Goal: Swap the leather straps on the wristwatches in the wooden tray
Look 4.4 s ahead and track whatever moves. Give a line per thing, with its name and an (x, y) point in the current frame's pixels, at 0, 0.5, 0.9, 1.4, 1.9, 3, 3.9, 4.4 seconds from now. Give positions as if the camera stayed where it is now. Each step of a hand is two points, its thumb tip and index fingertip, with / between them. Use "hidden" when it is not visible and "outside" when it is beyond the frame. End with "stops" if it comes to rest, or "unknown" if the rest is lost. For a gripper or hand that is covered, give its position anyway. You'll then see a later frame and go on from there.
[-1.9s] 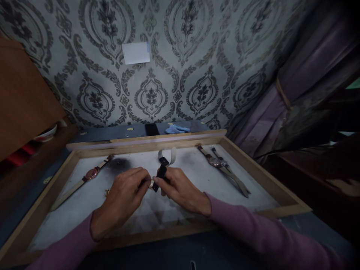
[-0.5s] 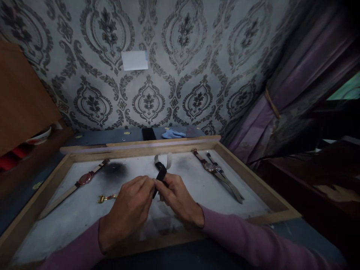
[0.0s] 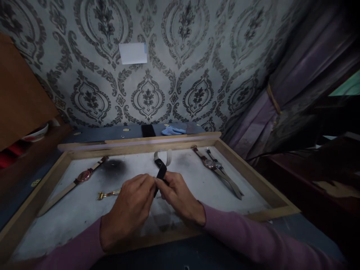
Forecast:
left hand: (153, 182)/(151, 196) (155, 181)/(153, 195) (155, 179)/(153, 187) (153, 180)/(153, 190) (153, 180)/(152, 186) (154, 179)/(154, 184) (149, 176)/(149, 183) (148, 177)/(146, 187)
right hand: (152, 177)/(160, 191) (153, 175)/(161, 189) (155, 173)/(162, 186) (154, 174)/(160, 186) (151, 175)/(157, 187) (149, 175)/(146, 169) (152, 178)/(158, 189) (155, 179)/(160, 186)

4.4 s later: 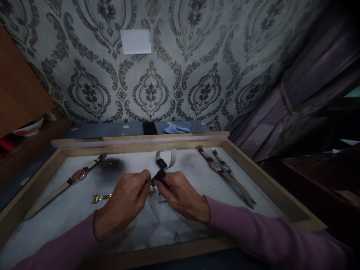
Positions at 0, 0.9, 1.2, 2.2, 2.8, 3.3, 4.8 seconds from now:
dark flat metal blade: (159, 176) (161, 175) (159, 176) (160, 175) (160, 177) (162, 176) (166, 184)
right hand: (156, 182)/(162, 192) (157, 179)/(163, 190) (156, 180)/(160, 190) (158, 180)/(163, 191) (157, 182)/(162, 193) (156, 183)/(163, 193) (160, 192)/(166, 198)

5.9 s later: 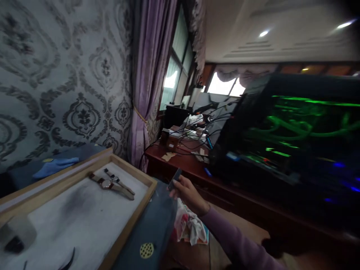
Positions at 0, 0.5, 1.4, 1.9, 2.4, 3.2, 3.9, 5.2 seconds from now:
dark flat metal blade: (175, 179) (178, 161) (85, 193) stops
right hand: (170, 180)/(171, 182) (174, 162)/(173, 161) (76, 196)/(77, 199) outside unknown

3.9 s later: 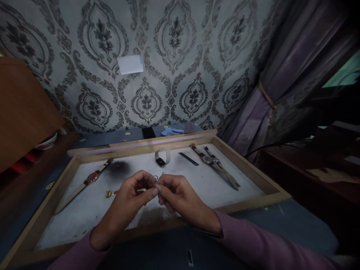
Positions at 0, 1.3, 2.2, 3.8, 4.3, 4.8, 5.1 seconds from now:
small gold watch with black strap: (154, 187) (153, 183) (152, 183) hidden (152, 185) (149, 182) (150, 181)
left hand: (160, 187)/(156, 185) (153, 181)/(155, 189) (155, 192)/(158, 199) (147, 186)/(152, 187) (149, 187)/(148, 192) (148, 178)/(149, 185) (149, 175)/(148, 182)
right hand: (152, 186)/(158, 195) (157, 188)/(158, 196) (159, 195)/(164, 203) (149, 192)/(158, 190) (148, 184)/(159, 192) (155, 180)/(163, 187) (160, 180)/(163, 185)

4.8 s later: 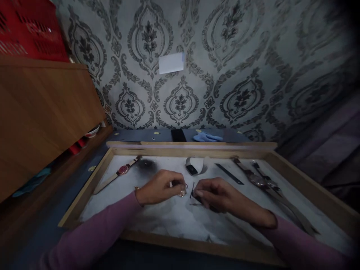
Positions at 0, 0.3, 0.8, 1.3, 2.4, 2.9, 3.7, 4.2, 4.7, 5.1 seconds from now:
small gold watch with black strap: (182, 191) (184, 191) (190, 190) (186, 190) stops
left hand: (182, 187)/(182, 194) (184, 183)/(181, 191) (193, 185)/(190, 188) (194, 186)/(190, 190) (182, 181)/(184, 189) (191, 179)/(190, 182) (194, 188)/(187, 189) (191, 180)/(182, 184) (187, 179)/(185, 184) (180, 185)/(189, 188)
right hand: (191, 191)/(199, 200) (199, 193)/(199, 199) (197, 189)/(195, 195) (197, 191)/(194, 196) (193, 194)/(192, 201) (194, 191)/(191, 198) (191, 196)/(187, 201) (189, 184)/(185, 194) (190, 186)/(188, 191) (193, 190)/(192, 197)

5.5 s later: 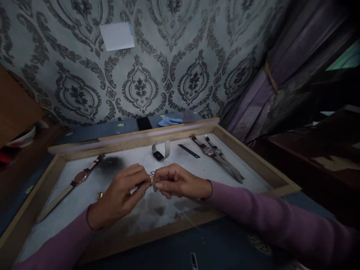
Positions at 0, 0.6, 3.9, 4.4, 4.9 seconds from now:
small gold watch with black strap: (151, 181) (149, 180) hidden hidden (173, 190)
left hand: (150, 182)/(150, 193) (153, 177)/(144, 188) unknown
right hand: (154, 186)/(157, 193) (158, 178)/(154, 185) unknown

